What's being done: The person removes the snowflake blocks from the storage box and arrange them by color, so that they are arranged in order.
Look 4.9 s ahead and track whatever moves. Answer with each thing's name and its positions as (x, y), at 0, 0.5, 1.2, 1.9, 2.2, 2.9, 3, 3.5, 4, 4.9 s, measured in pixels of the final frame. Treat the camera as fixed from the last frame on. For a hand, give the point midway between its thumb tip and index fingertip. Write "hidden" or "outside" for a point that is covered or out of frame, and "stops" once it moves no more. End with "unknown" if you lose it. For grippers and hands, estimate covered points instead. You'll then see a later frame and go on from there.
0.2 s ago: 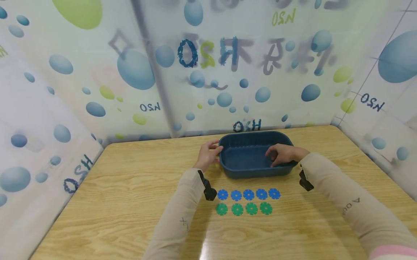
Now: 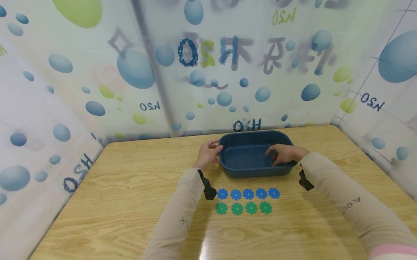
green snowflake block: hidden (269, 166) (258, 160) (258, 159) (259, 159) (262, 152) (263, 155) (271, 178) (278, 200) (279, 205)
right hand: (266, 161) (268, 163) (258, 159) (257, 160) (258, 157) (259, 149) (260, 151) (269, 175) (274, 196) (275, 201)

